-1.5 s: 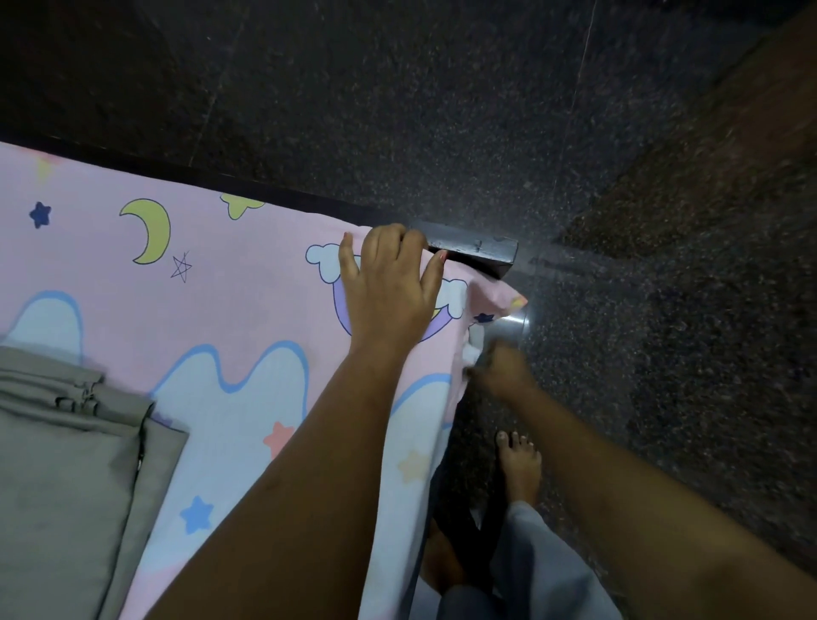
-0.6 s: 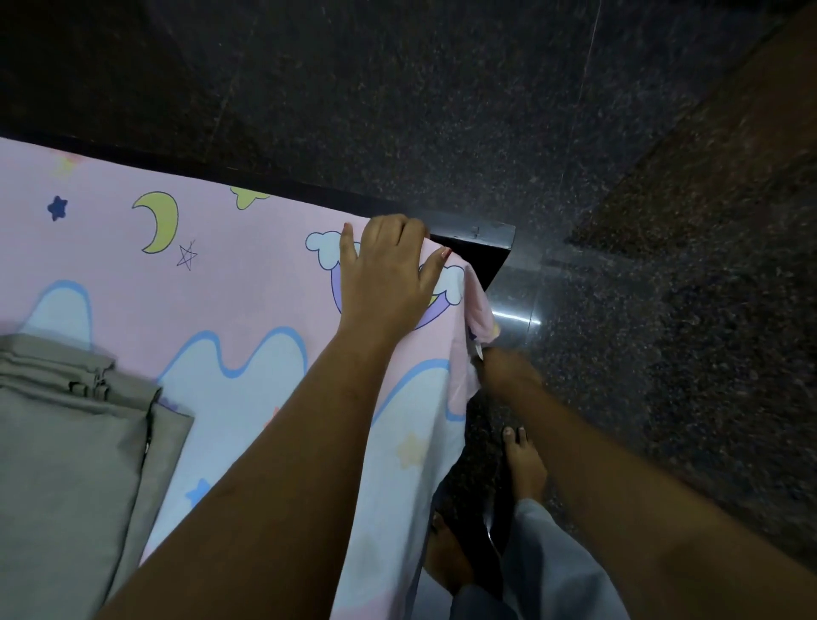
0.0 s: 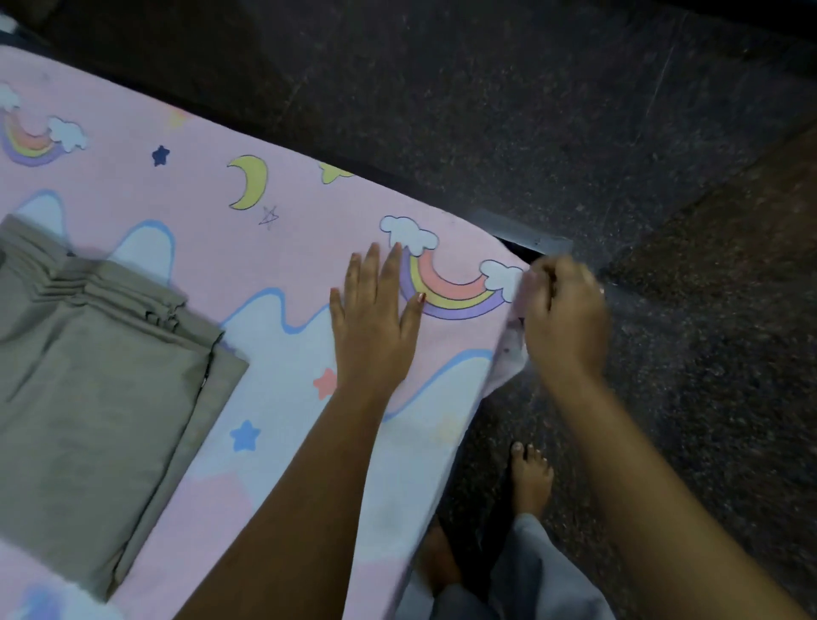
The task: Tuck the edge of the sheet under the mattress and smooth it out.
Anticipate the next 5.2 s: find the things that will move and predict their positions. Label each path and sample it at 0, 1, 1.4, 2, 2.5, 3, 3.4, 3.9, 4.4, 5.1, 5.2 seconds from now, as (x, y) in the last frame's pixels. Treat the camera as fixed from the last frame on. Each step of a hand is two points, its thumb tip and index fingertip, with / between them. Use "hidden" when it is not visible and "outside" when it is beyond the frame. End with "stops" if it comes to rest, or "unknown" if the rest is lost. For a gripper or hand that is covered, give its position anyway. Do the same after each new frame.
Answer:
pink unicorn-print bed sheet: (255, 320) (171, 562) (145, 609) outside outside outside (23, 604) (193, 471) (214, 381) (199, 335) (200, 295)
left hand: (417, 292)/(394, 246) (270, 481)/(245, 446) (308, 500)/(279, 463) outside outside (369, 423)/(308, 437) (343, 389)/(291, 403) (309, 294)/(290, 334) (277, 243)/(270, 285) (174, 189)/(147, 220) (134, 186)/(108, 216)
right hand: (549, 272)/(540, 270) (282, 433)/(274, 398) (352, 309)/(364, 256) outside/(227, 596) (260, 612)/(237, 569) (355, 339)/(338, 309) (357, 329)/(321, 333) (242, 229)/(210, 240) (221, 208)/(178, 224) (90, 140)/(56, 154) (31, 113)/outside

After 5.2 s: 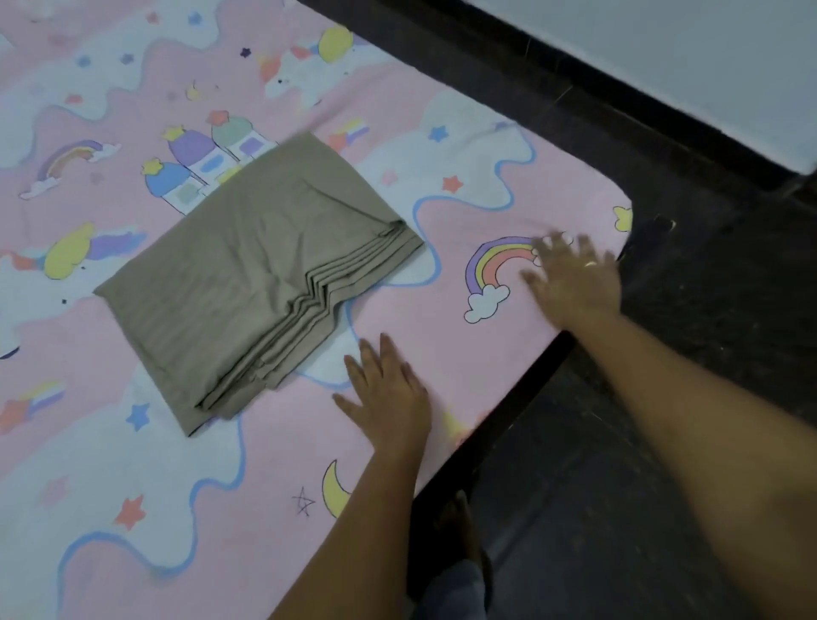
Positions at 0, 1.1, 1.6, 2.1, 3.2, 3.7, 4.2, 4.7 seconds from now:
pink unicorn-print bed sheet: (243, 422) (396, 185) (407, 174) (387, 173) (344, 141) (347, 121) (276, 114) (258, 118)
left hand: (399, 366)/(381, 334) (527, 184)/(471, 196) (565, 155)/(505, 163) (560, 161)/(512, 167) (509, 125)/(467, 126) (513, 126)/(466, 131) (418, 82)/(386, 101) (365, 59)/(334, 82)
right hand: (525, 272)/(539, 238) (551, 189)/(549, 211) (546, 188)/(547, 201) (557, 175)/(548, 188) (468, 127)/(470, 132) (406, 71)/(405, 93) (402, 82)/(403, 101) (345, 34)/(347, 56)

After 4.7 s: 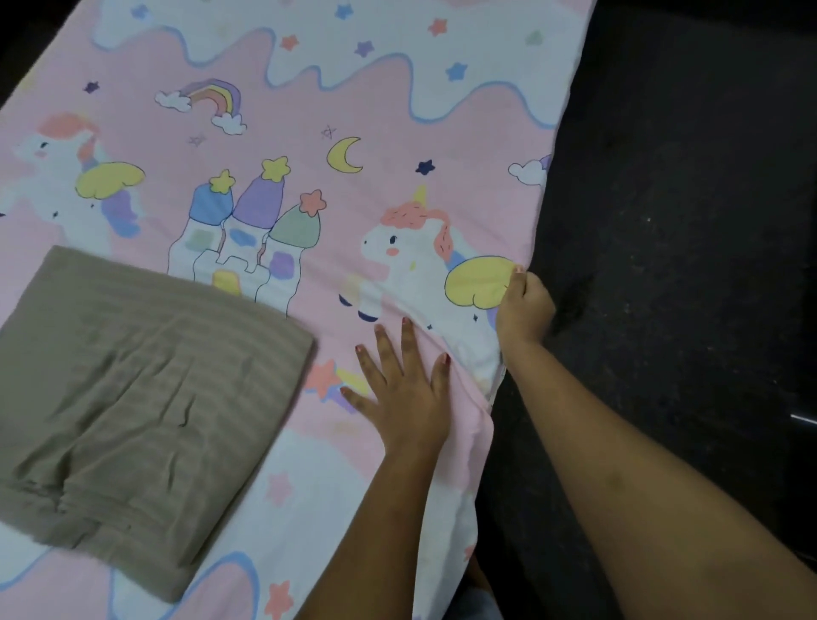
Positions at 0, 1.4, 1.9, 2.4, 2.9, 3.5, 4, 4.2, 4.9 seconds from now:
pink unicorn-print bed sheet: (306, 256) (362, 100) (393, 47) (406, 11) outside outside outside outside outside
left hand: (444, 351)/(401, 319) (525, 141)/(487, 123) (543, 82)/(505, 66) (545, 13)/outside outside outside outside outside outside
right hand: (521, 271)/(505, 283) (570, 65)/(558, 90) (588, 44)/(582, 76) (591, 6)/(589, 34) outside outside outside outside outside

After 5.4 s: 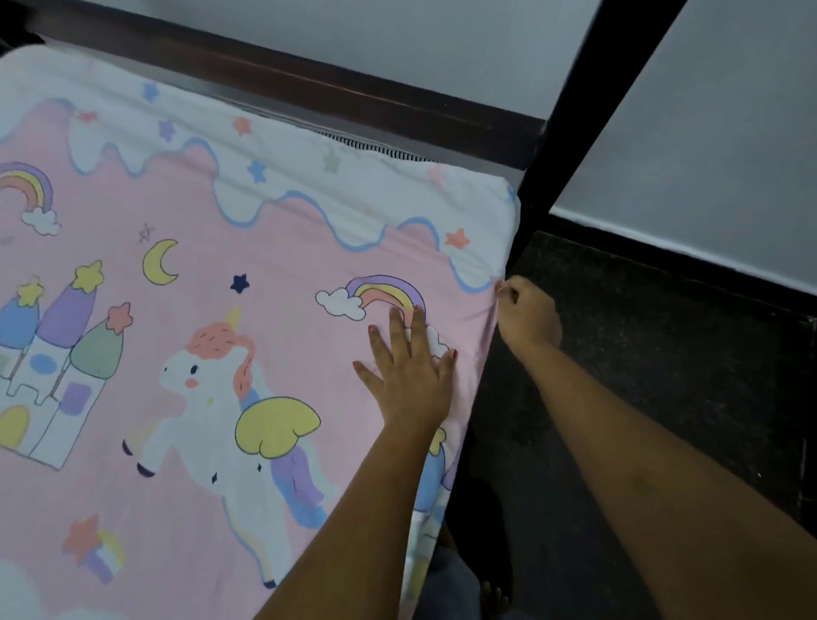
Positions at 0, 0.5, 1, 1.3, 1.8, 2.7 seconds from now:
pink unicorn-print bed sheet: (230, 345) (244, 306) (256, 285) (269, 279) (323, 268) (306, 236)
left hand: (447, 345)/(413, 305) (436, 276)/(409, 245) (442, 210)/(426, 196) (469, 194)/(462, 158) (471, 182)/(472, 178) (466, 170)/(461, 171)
right hand: (505, 282)/(500, 300) (491, 191)/(513, 170) (516, 190)/(527, 195) (579, 210)/(571, 218) (520, 214)/(533, 227) (521, 227)/(519, 240)

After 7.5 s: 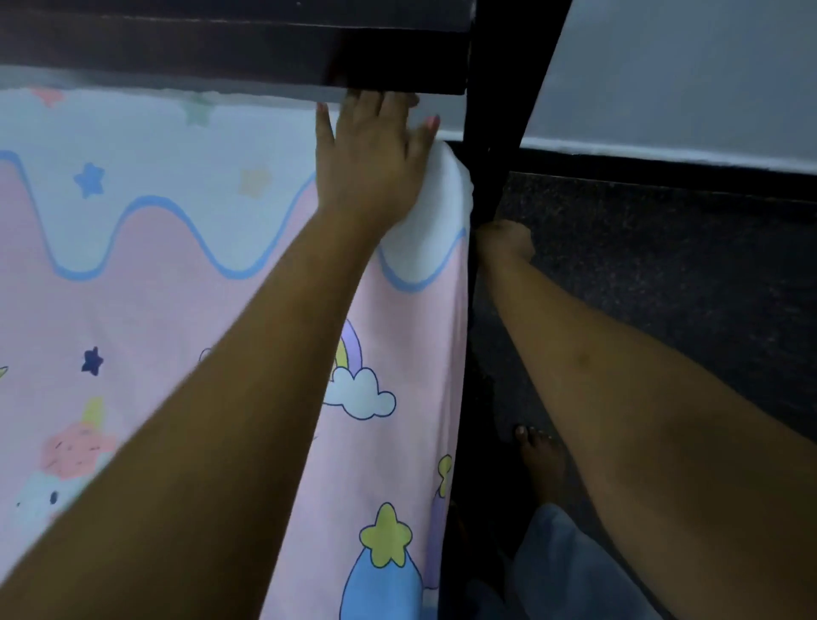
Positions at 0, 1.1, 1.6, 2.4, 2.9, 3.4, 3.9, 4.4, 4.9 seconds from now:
pink unicorn-print bed sheet: (192, 307) (21, 528) outside outside outside outside outside outside outside
left hand: (423, 116)/(410, 101) (167, 479)/(146, 426) outside outside outside (53, 615)/outside (74, 455)/(31, 417) outside outside
right hand: (481, 230)/(476, 230) (221, 327)/(223, 261) (244, 552)/(234, 471) (413, 453)/(400, 380) (259, 547)/(236, 480) (115, 594)/(74, 564) (195, 217)/(207, 149) (42, 566)/(44, 490) outside

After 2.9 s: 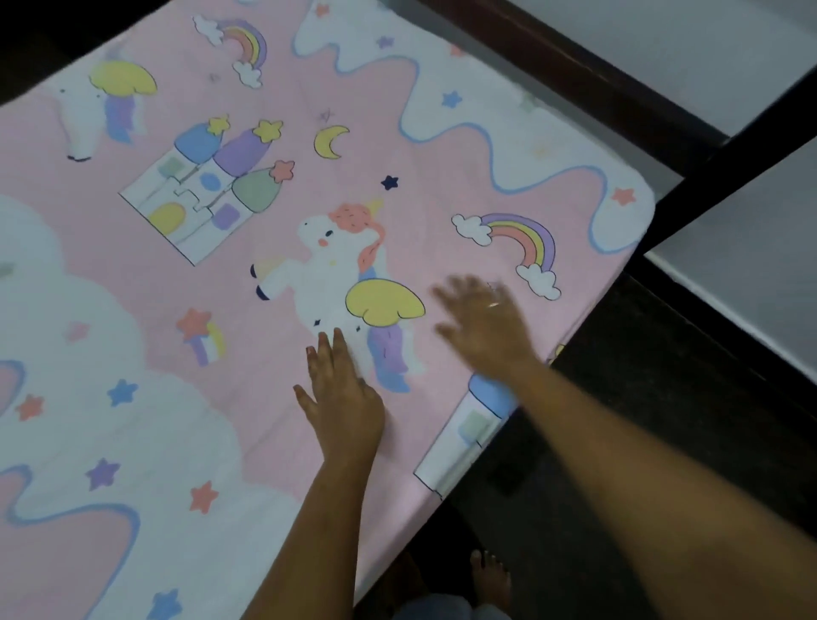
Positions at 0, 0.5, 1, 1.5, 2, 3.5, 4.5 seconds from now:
pink unicorn-print bed sheet: (268, 320) (254, 270) (290, 242) (268, 312) (25, 536) outside outside
left hand: (348, 381)/(328, 330) (324, 278)/(312, 236) (384, 213)/(375, 182) (258, 347)/(233, 333) outside outside outside
right hand: (435, 322)/(436, 285) (329, 300)/(312, 273) (497, 150)/(526, 124) (311, 258)/(316, 228) outside/(80, 579) outside outside

